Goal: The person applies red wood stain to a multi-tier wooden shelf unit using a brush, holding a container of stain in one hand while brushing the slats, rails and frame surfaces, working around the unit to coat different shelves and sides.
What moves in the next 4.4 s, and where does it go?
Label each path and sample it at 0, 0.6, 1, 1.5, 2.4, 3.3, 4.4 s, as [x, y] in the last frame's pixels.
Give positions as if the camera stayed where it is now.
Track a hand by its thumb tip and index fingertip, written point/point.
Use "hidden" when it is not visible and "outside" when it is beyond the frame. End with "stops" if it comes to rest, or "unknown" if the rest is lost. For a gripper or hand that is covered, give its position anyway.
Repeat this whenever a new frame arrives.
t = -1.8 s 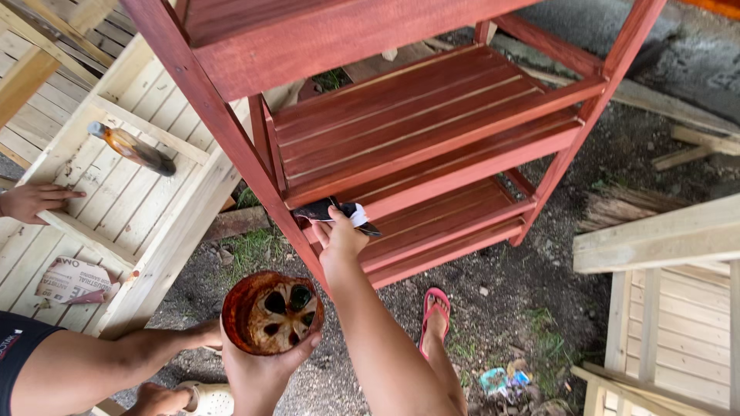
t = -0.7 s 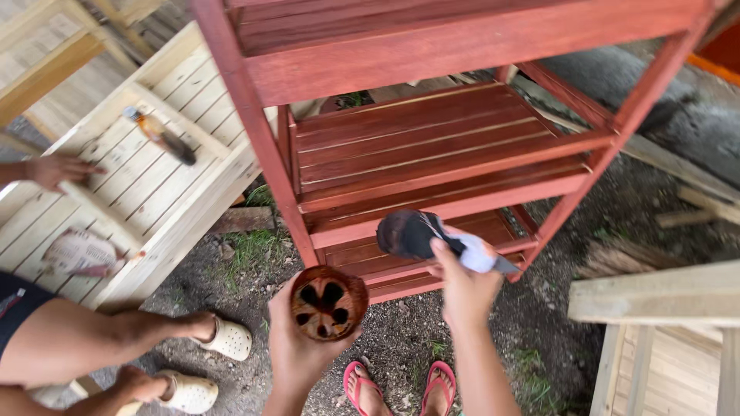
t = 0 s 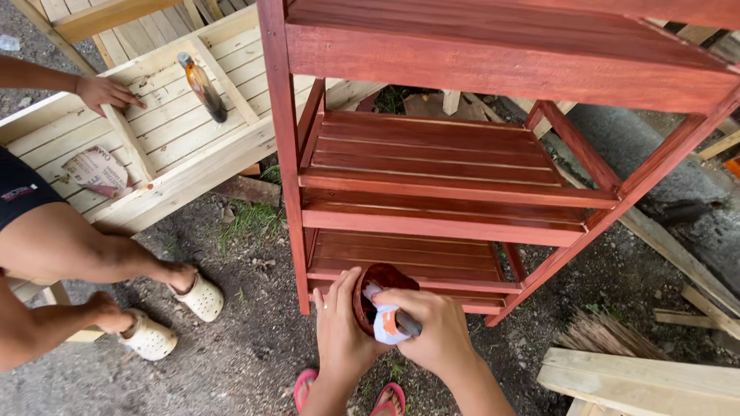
stained red plastic cup: [382, 296] [377, 257] [374, 249] [364, 247] [338, 254] [324, 258] [337, 258]
cloth-wrapped stain brush: [390, 314] [448, 255] [425, 232] [478, 236] [430, 233] [340, 222] [362, 228]
left hand: [399, 334]/[356, 269] [398, 279]/[363, 240] [392, 269]/[361, 235] [381, 265]/[349, 233] [357, 270]/[323, 240] [344, 273]/[312, 245] [355, 275]/[320, 243]
right hand: [391, 327]/[378, 299] [458, 260]/[462, 251] [426, 237]/[435, 230] [478, 235]/[490, 233] [427, 233]/[438, 228] [334, 222]/[339, 214] [357, 226]/[362, 222]

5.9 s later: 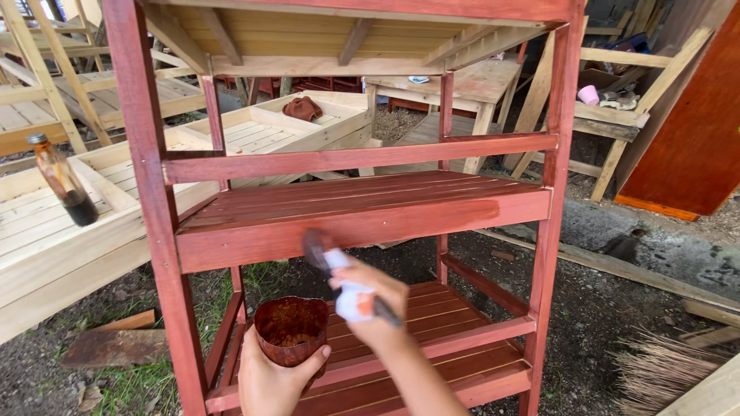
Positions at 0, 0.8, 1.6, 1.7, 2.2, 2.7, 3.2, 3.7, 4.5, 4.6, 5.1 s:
stained red plastic cup: [291, 330] [285, 337] [366, 313] [383, 309] [426, 307] [417, 309] [414, 306] [404, 312] [314, 343] [292, 352] [275, 364]
cloth-wrapped stain brush: [347, 281] [354, 267] [528, 223] [553, 218] [500, 247] [523, 246] [552, 215] [548, 222] [338, 274] [292, 279] [265, 272]
left hand: [329, 344]/[271, 314] [322, 352]/[269, 321] [400, 336]/[338, 288] [416, 334]/[352, 285] [456, 333]/[400, 281] [449, 334]/[391, 285] [448, 330]/[392, 280] [436, 336]/[383, 288] [351, 355]/[290, 314] [335, 359]/[268, 321] [313, 378]/[245, 332]
right hand: [338, 287]/[341, 276] [332, 276]/[343, 249] [522, 211]/[535, 206] [553, 205]/[567, 200] [489, 251]/[489, 233] [507, 248]/[516, 230] [519, 228]/[526, 201] [539, 225]/[546, 204] [326, 282]/[328, 261] [279, 293]/[279, 267] [238, 273]/[248, 258]

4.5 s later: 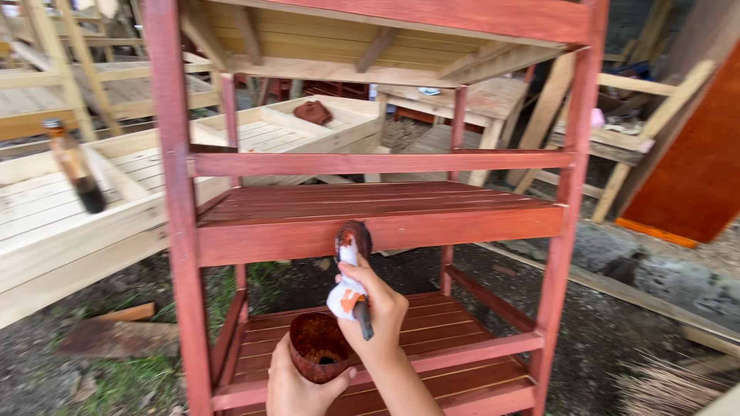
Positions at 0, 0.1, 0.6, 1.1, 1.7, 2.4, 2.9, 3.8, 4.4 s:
stained red plastic cup: [321, 346] [298, 354] [282, 364] [344, 346] [399, 337] [475, 288] [472, 311] [461, 360] [448, 358]
cloth-wrapped stain brush: [351, 277] [307, 280] [282, 270] [393, 329] [428, 341] [540, 330] [537, 319] [538, 272] [539, 265]
left hand: [358, 360]/[298, 315] [342, 363]/[276, 321] [320, 382]/[254, 331] [375, 379]/[319, 313] [428, 375]/[382, 302] [507, 326]/[461, 261] [497, 348]/[443, 285] [487, 397]/[436, 327] [474, 395]/[423, 328]
right hand: [339, 285]/[344, 263] [292, 292]/[295, 266] [256, 269]/[266, 255] [382, 347]/[380, 324] [426, 357]/[413, 334] [545, 355]/[529, 326] [548, 335]/[532, 318] [535, 279]/[525, 272] [532, 280]/[517, 271]

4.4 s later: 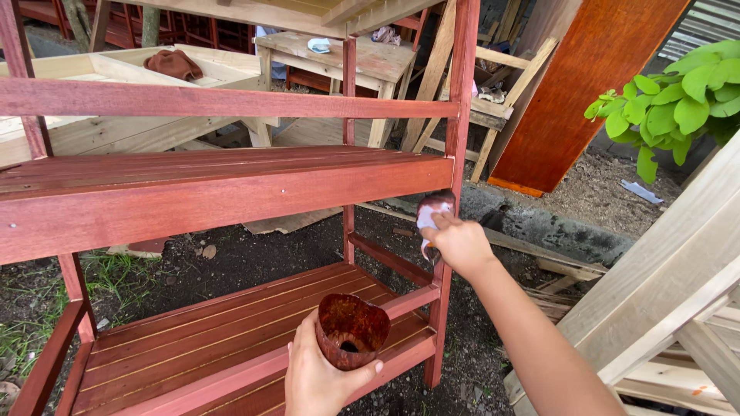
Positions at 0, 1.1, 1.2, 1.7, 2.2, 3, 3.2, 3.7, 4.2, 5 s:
stained red plastic cup: [353, 330] [346, 345] [354, 348] [379, 356] [366, 363] [359, 358] [348, 366] [299, 384] [276, 399] outside
cloth-wrapped stain brush: [434, 221] [448, 245] [446, 261] [453, 273] [451, 268] [433, 251] [447, 270] [402, 283] [296, 398] [162, 322]
left hand: [381, 363]/[324, 304] [379, 374]/[318, 317] [384, 379]/[325, 319] [404, 394]/[349, 326] [390, 400]/[337, 334] [386, 395]/[329, 331] [376, 401]/[320, 337] outside/[266, 350] outside/[249, 362] outside
right hand: [429, 237]/[414, 230] [443, 257]/[435, 246] [437, 261]/[429, 252] [450, 275]/[437, 262] [439, 277]/[431, 268] [433, 265]/[422, 249] [435, 275]/[436, 258] [392, 284]/[394, 270] [295, 413]/[280, 383] [177, 309]/[180, 306]

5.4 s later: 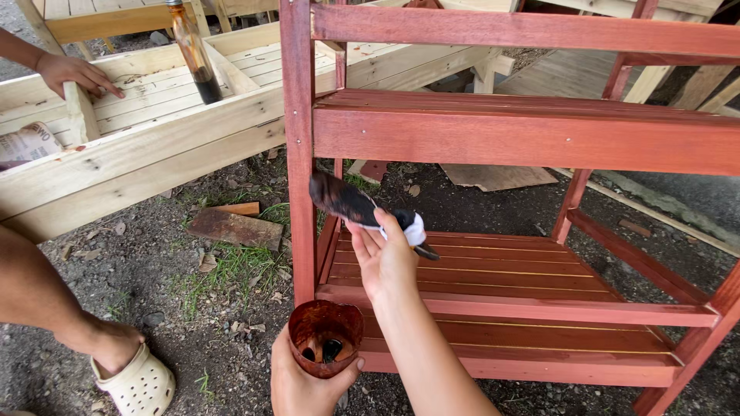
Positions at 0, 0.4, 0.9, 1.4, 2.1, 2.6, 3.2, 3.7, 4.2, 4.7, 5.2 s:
stained red plastic cup: [325, 337] [301, 339] [285, 338] [285, 343] [307, 334] [307, 329] [299, 328] [300, 327] [420, 305] [464, 302] [489, 310]
cloth-wrapped stain brush: [368, 213] [380, 199] [380, 266] [357, 258] [431, 262] [504, 269] [577, 282] [356, 259] [711, 295] [552, 280] [635, 292]
left hand: [361, 354]/[299, 313] [337, 357]/[282, 314] [325, 357]/[268, 323] [326, 358]/[270, 327] [346, 351]/[285, 317] [348, 347]/[291, 313] [340, 346]/[284, 314] [344, 345]/[280, 315] [463, 331]/[396, 280] [503, 335]/[441, 277] [529, 344]/[464, 276]
right hand: [381, 207]/[377, 209] [391, 205]/[383, 208] [379, 259]/[387, 256] [355, 253]/[355, 241] [425, 265]/[424, 255] [496, 266]/[506, 257] [566, 280]/[570, 269] [345, 260]/[350, 253] [692, 295]/[704, 282] [552, 286]/[558, 281] [622, 298]/[629, 290]

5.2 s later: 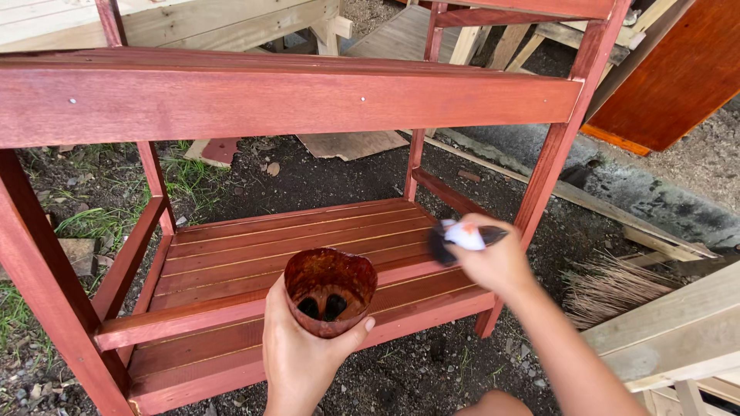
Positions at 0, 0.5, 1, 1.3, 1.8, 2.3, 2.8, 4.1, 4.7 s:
stained red plastic cup: [330, 292] [360, 288] [364, 287] [370, 284] [382, 295] [333, 314] [255, 329] [186, 399] outside
cloth-wrapped stain brush: [460, 237] [493, 239] [517, 225] [458, 241] [518, 219] [413, 257] [365, 278] [258, 367] [245, 361]
left hand: [369, 316]/[302, 262] [397, 317]/[321, 255] [402, 318]/[327, 253] [408, 317]/[332, 253] [418, 328]/[342, 263] [368, 344]/[297, 287] [294, 360]/[213, 291] [232, 414]/[129, 385] outside/[41, 406]
right hand: [452, 244]/[457, 236] [490, 244]/[480, 235] [506, 230]/[487, 226] [469, 252]/[455, 242] [512, 227]/[501, 212] [400, 267]/[398, 252] [352, 286]/[350, 257] [270, 394]/[257, 385] [270, 395]/[250, 381]

